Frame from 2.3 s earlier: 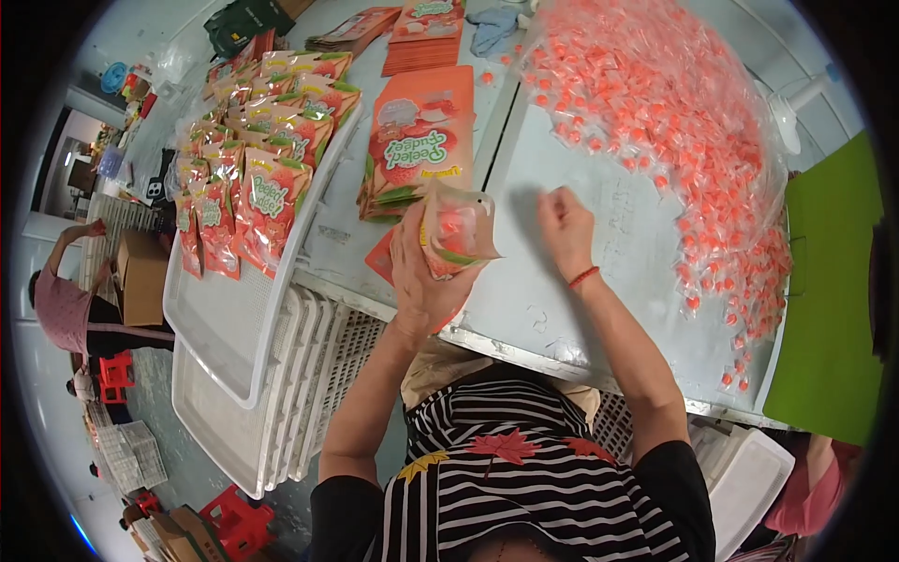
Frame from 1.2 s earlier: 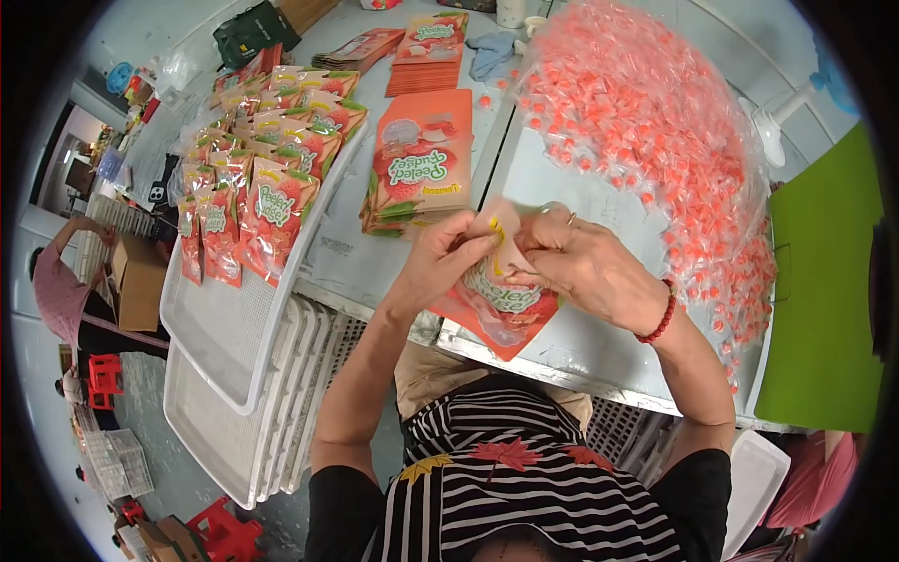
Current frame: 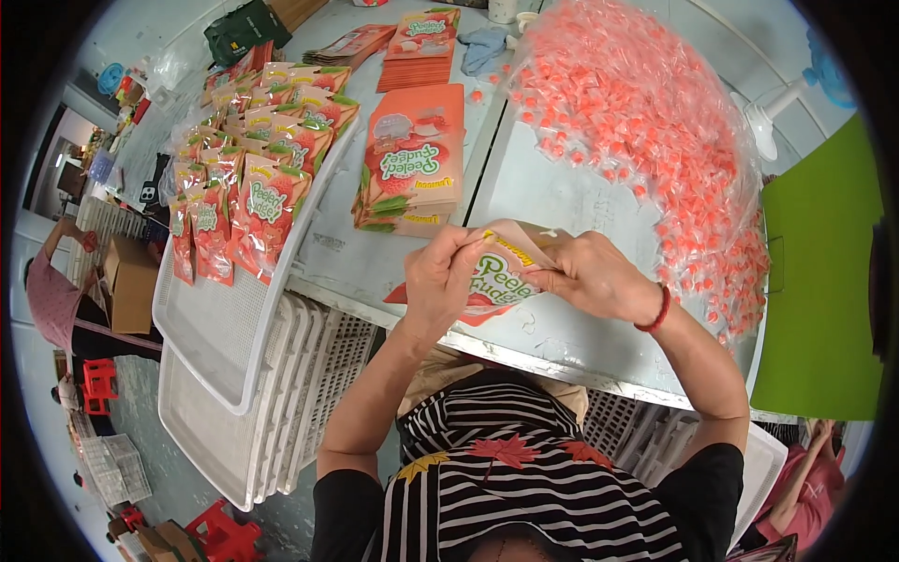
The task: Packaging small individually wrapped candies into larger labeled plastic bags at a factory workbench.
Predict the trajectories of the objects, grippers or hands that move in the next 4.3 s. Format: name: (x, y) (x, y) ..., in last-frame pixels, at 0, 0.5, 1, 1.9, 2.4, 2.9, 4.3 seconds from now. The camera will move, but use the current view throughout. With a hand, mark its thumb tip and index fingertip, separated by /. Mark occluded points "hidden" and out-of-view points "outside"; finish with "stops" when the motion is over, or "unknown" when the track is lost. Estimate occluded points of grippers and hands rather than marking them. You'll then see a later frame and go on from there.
orange Peeled Fudge pouch: (494, 274) (495, 279) (492, 272) (417, 296) (228, 252) (236, 225) (234, 256)
left hand: (479, 239)/(477, 243) (480, 230)/(485, 229) (467, 251)/(477, 244) (411, 263)/(421, 259) (238, 260)/(195, 257) (289, 257)/(232, 247) (414, 207)/(411, 178)
right hand: (531, 290)/(543, 275) (529, 265)/(540, 235) (530, 270)/(541, 257) (490, 284)/(509, 272) (275, 231)/(293, 218) (250, 200)/(253, 179) (459, 289)/(456, 284)

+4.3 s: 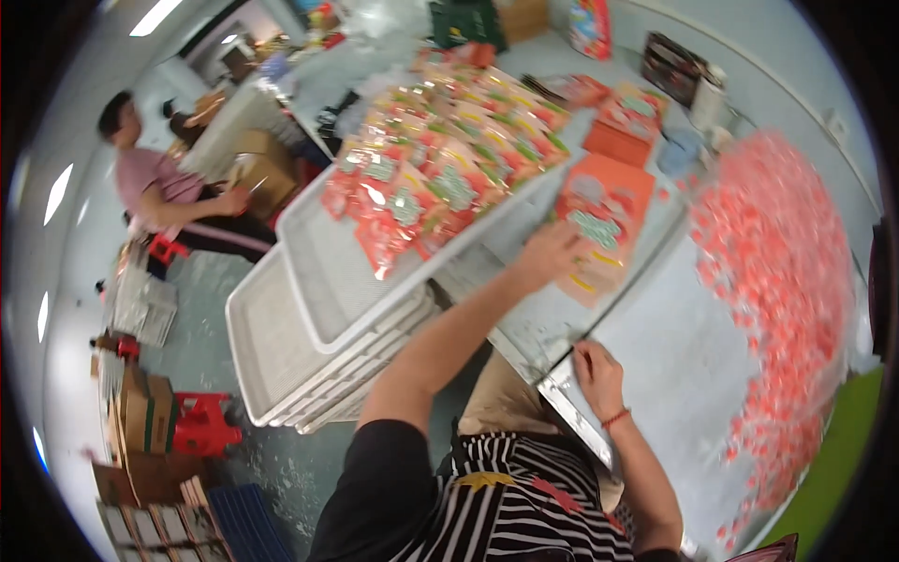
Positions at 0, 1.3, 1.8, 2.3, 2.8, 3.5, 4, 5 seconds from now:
orange Peeled Fudge pouch: (601, 214) (606, 231) (633, 265) (649, 321) (639, 350) (650, 380) (587, 330) (563, 317)
left hand: (573, 266)/(584, 239) (611, 257)/(607, 243) (654, 314)/(668, 296) (659, 400)/(693, 355) (630, 422)/(699, 375) (646, 437)/(698, 355) (584, 361)/(605, 296) (559, 347)/(550, 268)
right hand: (579, 355)/(579, 350) (633, 279)/(633, 272) (666, 305)/(656, 304) (691, 333)/(665, 322) (658, 371)/(673, 333) (676, 400)/(659, 369) (682, 327)/(676, 314) (743, 352)/(740, 340)

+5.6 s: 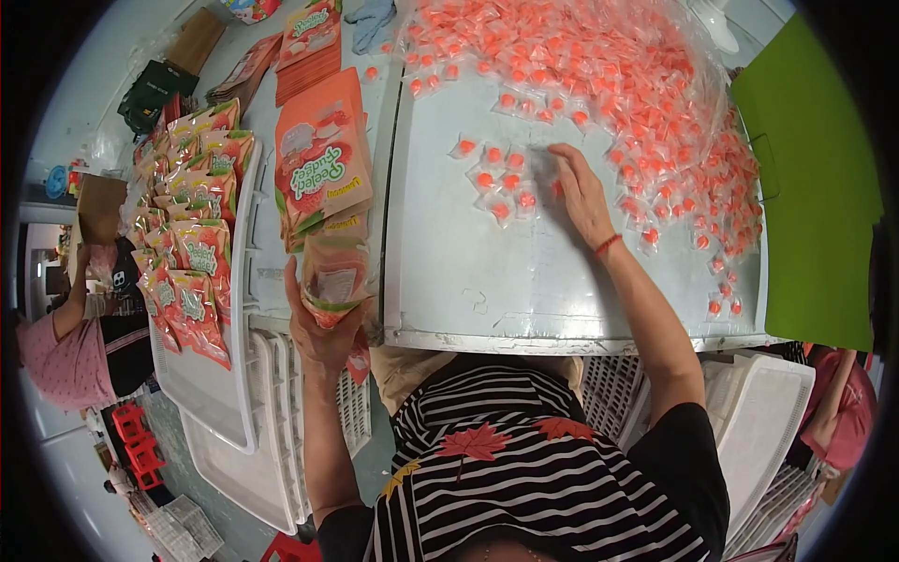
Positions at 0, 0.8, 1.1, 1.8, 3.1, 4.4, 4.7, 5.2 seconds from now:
handful of wrapped red candies: (503, 183) (494, 172) (487, 189) (466, 244) stops
handful of wrapped red candies: hidden hidden hidden hidden hidden (614, 156) (560, 144) (551, 156)
left hand: (363, 301)/(291, 256) (360, 302)/(284, 259) (358, 304)/(285, 262) (354, 294)/(276, 251) (361, 303)/(288, 255) (356, 297)/(302, 255) (363, 296)/(316, 256) (368, 300)/(301, 250)
right hand: (563, 163)/(557, 152) (483, 197)/(488, 156) (458, 239)/(457, 208) (539, 136)/(538, 118) (587, 113)/(583, 99) (580, 179)/(599, 153) (567, 162)/(577, 143) (615, 120)/(603, 115)

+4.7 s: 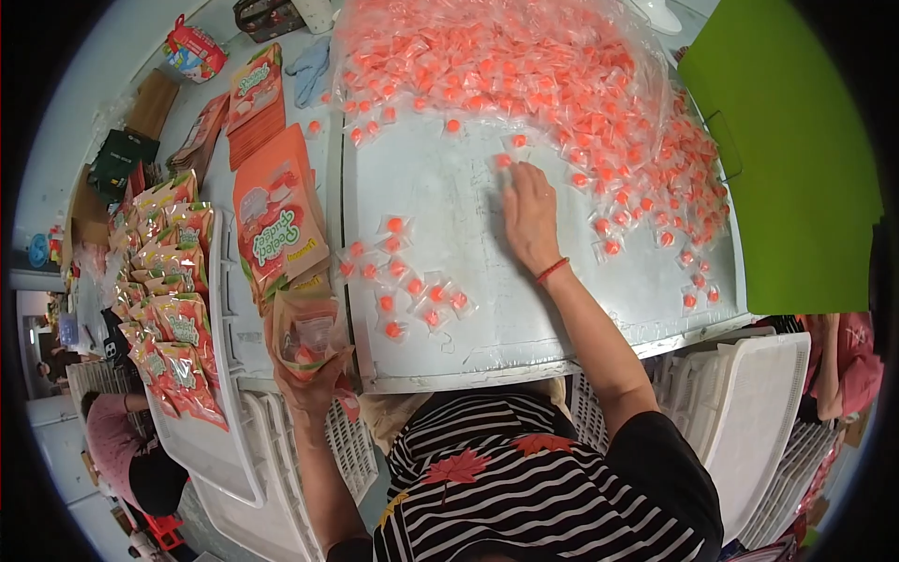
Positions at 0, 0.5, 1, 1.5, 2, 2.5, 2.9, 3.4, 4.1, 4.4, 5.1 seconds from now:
orange Peeled Fudge pouch: (309, 337) (306, 336) (304, 336) (303, 342) (359, 308) (350, 300) (325, 293) (298, 316) (342, 292) (337, 290) (274, 331)
handful of wrapped red candies: (419, 299) (419, 299) (419, 299) (419, 299) (419, 299) (419, 299) (419, 299) (403, 298) (337, 255) (342, 285) hidden
handful of wrapped red candies: (374, 250) (374, 250) (374, 250) (374, 250) (374, 250) (374, 250) (374, 250) (374, 250) hidden hidden (355, 258)
handful of wrapped red candies: (507, 169) (500, 182) (500, 182) (503, 197) (450, 228) (365, 283) hidden hidden hidden hidden hidden
left hand: (337, 351)/(286, 320) (341, 354)/(272, 315) (337, 356)/(273, 316) (332, 359)/(279, 327) (383, 323)/(327, 274) (390, 311)/(313, 268) (364, 302)/(272, 271) (337, 321)/(249, 302) (383, 301)/(298, 268) (386, 294)/(304, 264) (317, 333)/(233, 324)
right hand: (514, 188)/(523, 165) (559, 134)/(547, 130) (581, 155)/(562, 146) (479, 179)/(467, 169) (468, 216)/(476, 210) (352, 234)/(356, 253) (344, 301)/(343, 265) (402, 306)/(398, 282) (339, 193)/(334, 199) (331, 252)/(337, 249) (354, 265)/(360, 218)

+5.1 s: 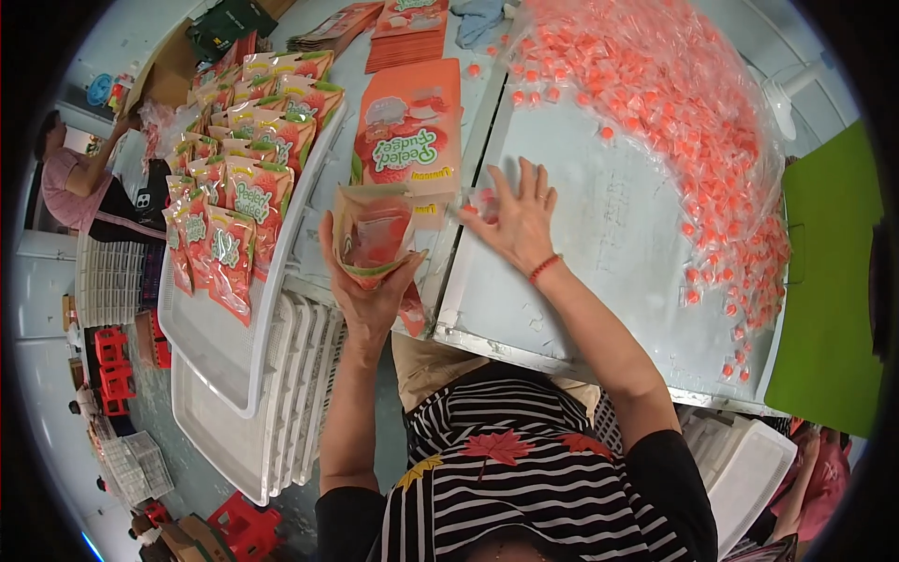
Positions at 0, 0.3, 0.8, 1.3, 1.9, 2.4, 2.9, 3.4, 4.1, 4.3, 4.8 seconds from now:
orange Peeled Fudge pouch: (374, 239) (374, 243) (461, 229) (458, 214) (487, 305) (496, 291) (488, 294) (487, 310) (474, 302) (441, 315) (367, 314)
handful of wrapped red candies: (483, 205) (490, 199) (512, 178) (471, 204) hidden hidden hidden hidden hidden hidden hidden
left hand: (419, 260)/(328, 213) (422, 264)/(330, 217) (483, 254)/(420, 195) (515, 241)/(414, 169) (460, 235)/(487, 245) (486, 265)/(506, 245) (471, 257)/(484, 241) (464, 260)/(475, 247) (461, 258)/(469, 250) (442, 266)/(449, 261) (374, 269)/(382, 258)
right hand: (470, 212)/(495, 171) (483, 216)/(484, 202) (538, 144)/(518, 145) (466, 245)/(480, 213) (546, 316)/(545, 297) (531, 319)/(539, 293) (548, 314)/(539, 294) (540, 269)/(557, 250) (512, 279)/(526, 263) (484, 285)/(503, 265) (455, 300)/(477, 284)

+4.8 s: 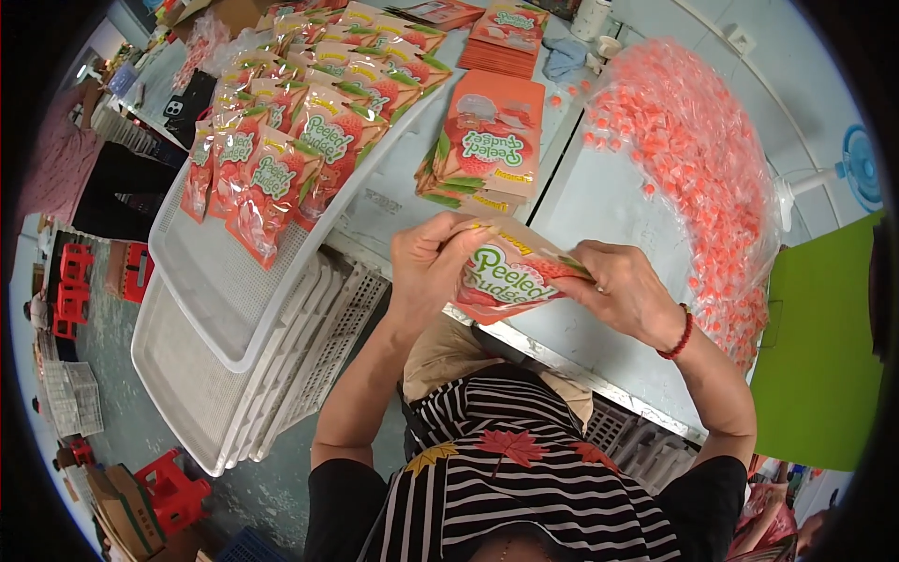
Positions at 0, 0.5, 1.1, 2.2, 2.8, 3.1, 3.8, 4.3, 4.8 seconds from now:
orange Peeled Fudge pouch: (508, 270) (462, 222) (177, 215) (232, 175) (252, 171) stops
orange Peeled Fudge pouch: (493, 135) (493, 135) (493, 135) (493, 135) (496, 133) (512, 138) (558, 205) (565, 212) (562, 238)
left hand: (488, 237)/(494, 231) (522, 292)/(442, 203) (209, 223)/(175, 222) (262, 151)/(233, 147) (466, 185)/(482, 170) (504, 185)/(508, 178) (561, 254)/(553, 247) (574, 272)/(594, 255) (596, 297)/(620, 281)
right hand: (554, 284)/(570, 276) (508, 240)/(505, 235) (512, 254)/(502, 258) (539, 303)/(531, 308) (532, 307)/(524, 306) (539, 275)/(530, 272) (581, 259)/(580, 252) (578, 283)/(575, 272) (597, 268)/(584, 259)

